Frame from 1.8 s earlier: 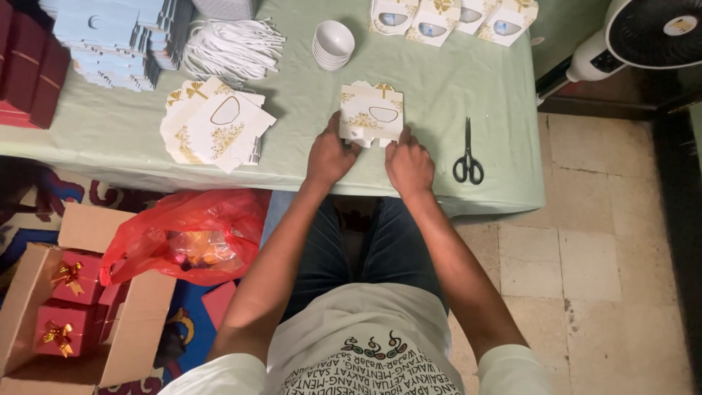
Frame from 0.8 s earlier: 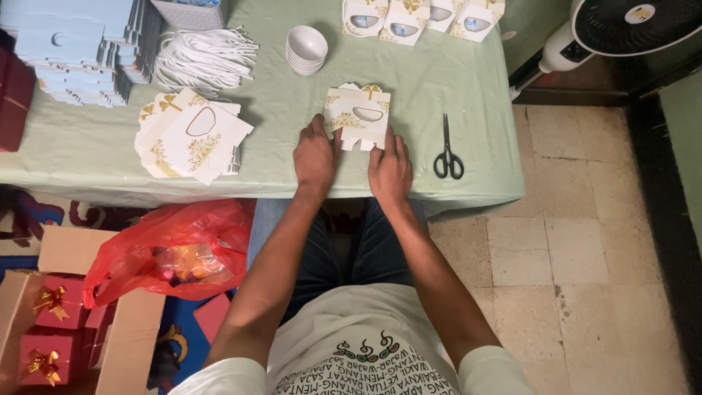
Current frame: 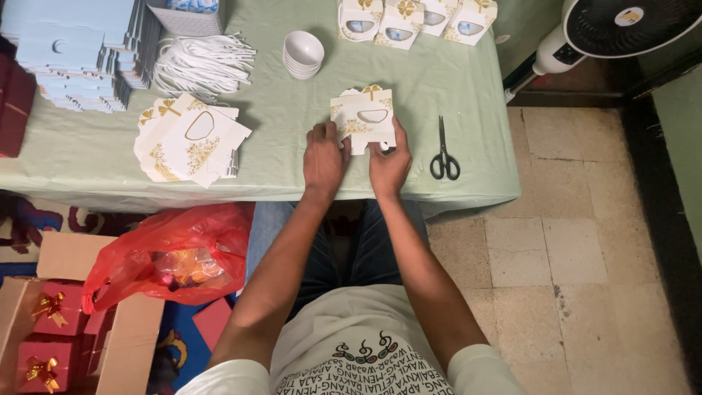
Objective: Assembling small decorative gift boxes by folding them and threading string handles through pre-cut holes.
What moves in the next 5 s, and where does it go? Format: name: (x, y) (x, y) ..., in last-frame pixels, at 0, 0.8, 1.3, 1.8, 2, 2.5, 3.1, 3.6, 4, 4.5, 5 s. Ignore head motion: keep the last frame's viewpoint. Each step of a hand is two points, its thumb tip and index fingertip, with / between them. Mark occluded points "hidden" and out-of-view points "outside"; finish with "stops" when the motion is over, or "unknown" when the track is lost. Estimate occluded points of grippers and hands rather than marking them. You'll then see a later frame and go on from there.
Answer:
white and gold paper gift box: (363, 120) (364, 122) (355, 142) (357, 146) (361, 151) (358, 158) (356, 143) (355, 143) (361, 148) (359, 145) (361, 141)
left hand: (346, 139)/(334, 131) (341, 140)/(336, 117) (328, 150)/(342, 133) (333, 138)/(345, 135) (331, 136)/(343, 132) (326, 134)/(342, 131) (317, 133)/(332, 121) (332, 143)/(335, 128) (317, 163)/(342, 141) (362, 134)/(357, 132) (352, 134)/(360, 139)
right hand: (372, 139)/(393, 116) (371, 146)/(389, 124) (367, 143)/(382, 120) (369, 140)/(380, 125) (382, 136)/(383, 135) (379, 146)/(378, 154) (376, 165)/(378, 165) (378, 146)/(378, 139) (380, 135)/(381, 140) (380, 129)/(386, 118) (374, 124)/(378, 112)

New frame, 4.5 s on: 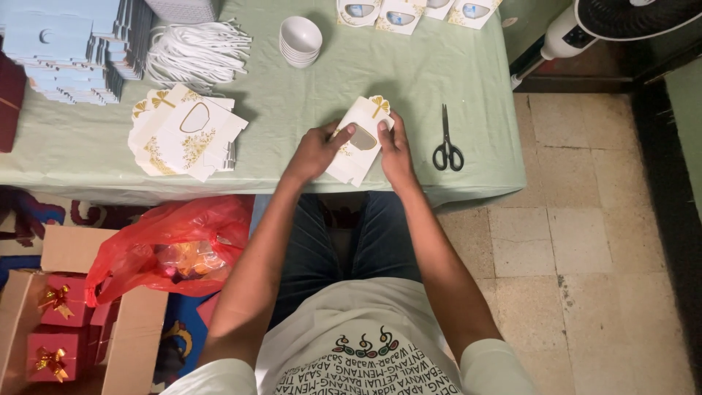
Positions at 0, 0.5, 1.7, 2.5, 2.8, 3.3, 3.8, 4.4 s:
white and gold paper gift box: (359, 139) (361, 135) (350, 137) (374, 146) (372, 152) (362, 129) (371, 127) (373, 121)
left hand: (362, 128)/(357, 126) (352, 128)/(360, 133) (335, 116)/(339, 114) (337, 186)/(350, 131) (351, 189)/(368, 134) (367, 144)/(348, 118) (371, 140)/(342, 100) (361, 135)/(356, 113)
right hand: (381, 122)/(387, 110) (374, 117)/(378, 104) (369, 117)/(392, 106) (392, 124)/(395, 119) (387, 129)/(374, 135) (371, 143)/(389, 103) (379, 139)/(382, 128) (365, 153)/(387, 122)

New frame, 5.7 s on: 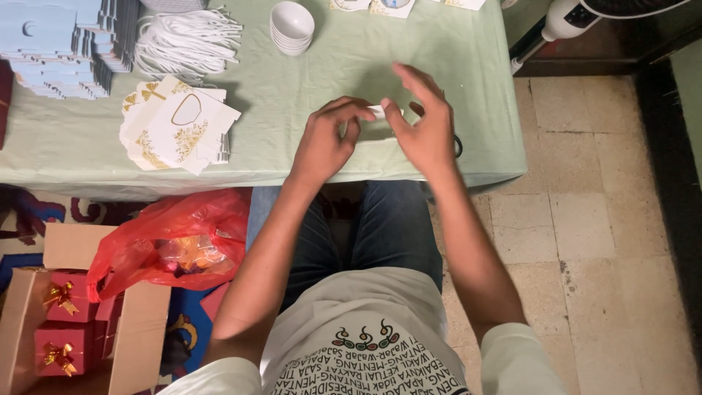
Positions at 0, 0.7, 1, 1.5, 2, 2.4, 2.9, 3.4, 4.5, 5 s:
white and gold paper gift box: (376, 123) (382, 128) (388, 129) (394, 130) (391, 123) (392, 124) (394, 118) (389, 114) (399, 113) (392, 112)
left hand: (351, 123)/(373, 120) (383, 95)/(383, 91) (391, 109)/(384, 89) (408, 128)/(394, 109) (385, 126)/(387, 109) (375, 119)/(384, 114) (374, 135)/(395, 107) (388, 97)/(390, 98) (382, 116)/(374, 120) (380, 106)/(384, 106)
right hand: (387, 103)/(393, 66) (387, 110)/(384, 101) (401, 104)/(393, 106) (404, 113)/(396, 106) (397, 119)/(392, 107) (404, 115)/(392, 108) (400, 97)/(394, 97) (404, 123)/(406, 109) (419, 112)/(410, 118) (410, 111)/(400, 114)

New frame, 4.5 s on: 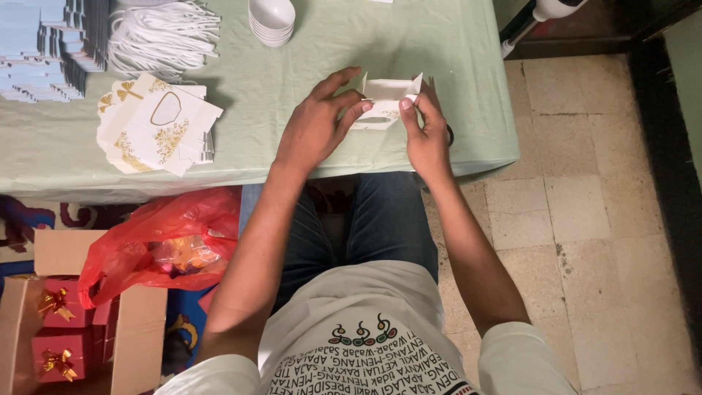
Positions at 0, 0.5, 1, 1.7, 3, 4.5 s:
white and gold paper gift box: (386, 102) (379, 102) (372, 101) (379, 100) (377, 96) (371, 92)
left hand: (368, 106)/(360, 110) (366, 96)/(370, 95) (360, 87)/(358, 80) (374, 109)/(367, 93) (370, 110)/(374, 85) (349, 110)/(355, 98)
right hand: (406, 100)/(398, 107) (397, 99)/(388, 104) (387, 95)/(387, 87) (389, 97)/(386, 99) (384, 105)/(407, 81) (378, 104)/(388, 79)

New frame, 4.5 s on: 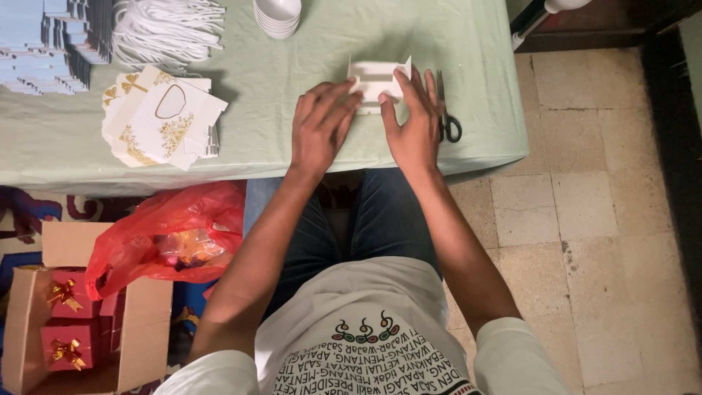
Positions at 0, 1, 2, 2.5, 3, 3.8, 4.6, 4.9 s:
white and gold paper gift box: (377, 86) (375, 88) (360, 83) (355, 85) (357, 85) (357, 82) stops
left hand: (354, 104)/(361, 92) (363, 96)/(358, 89) (346, 75)/(335, 75) (340, 82)/(333, 78) (345, 84)/(341, 72) (342, 75)/(340, 69) (335, 69)/(333, 60) (336, 71)/(336, 64)
right hand: (384, 98)/(395, 72) (364, 101)/(371, 98) (355, 99)/(350, 89) (360, 86)/(357, 71) (356, 68)/(359, 72) (353, 96)/(355, 93) (348, 97)/(343, 85) (348, 96)/(345, 79)

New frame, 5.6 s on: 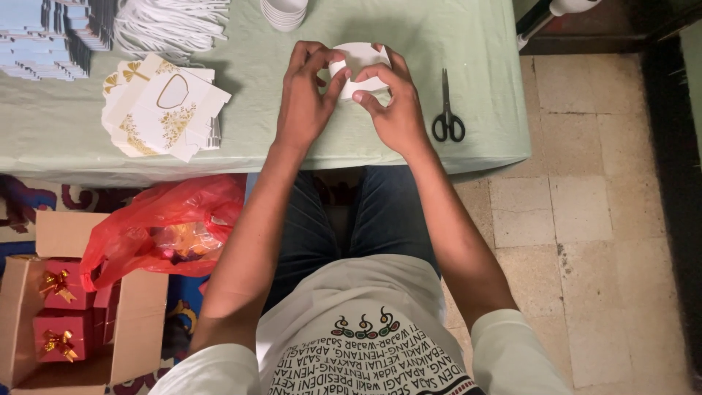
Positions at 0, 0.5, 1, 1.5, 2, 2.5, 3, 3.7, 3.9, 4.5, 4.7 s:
white and gold paper gift box: (359, 71) (357, 73) (362, 71) (366, 74) (363, 77) (367, 74) (374, 70) (382, 65) (387, 66) (381, 67) (380, 67)
left hand: (346, 71)/(344, 59) (344, 67)/(342, 56) (346, 89)/(346, 62) (356, 97)/(352, 64) (359, 96)/(362, 66) (373, 86)/(376, 84) (378, 88)/(382, 81) (390, 92)/(385, 77) (390, 92)/(391, 78) (380, 82)/(384, 76) (383, 81)/(381, 78)
right hand: (355, 93)/(358, 85) (349, 94)/(348, 79) (357, 89)/(373, 50) (370, 88)/(368, 61) (393, 80)/(388, 58) (391, 77)/(392, 75) (398, 70)/(400, 67) (398, 77)/(408, 61) (403, 73)/(412, 64) (399, 74)/(405, 62) (398, 71)/(402, 60)

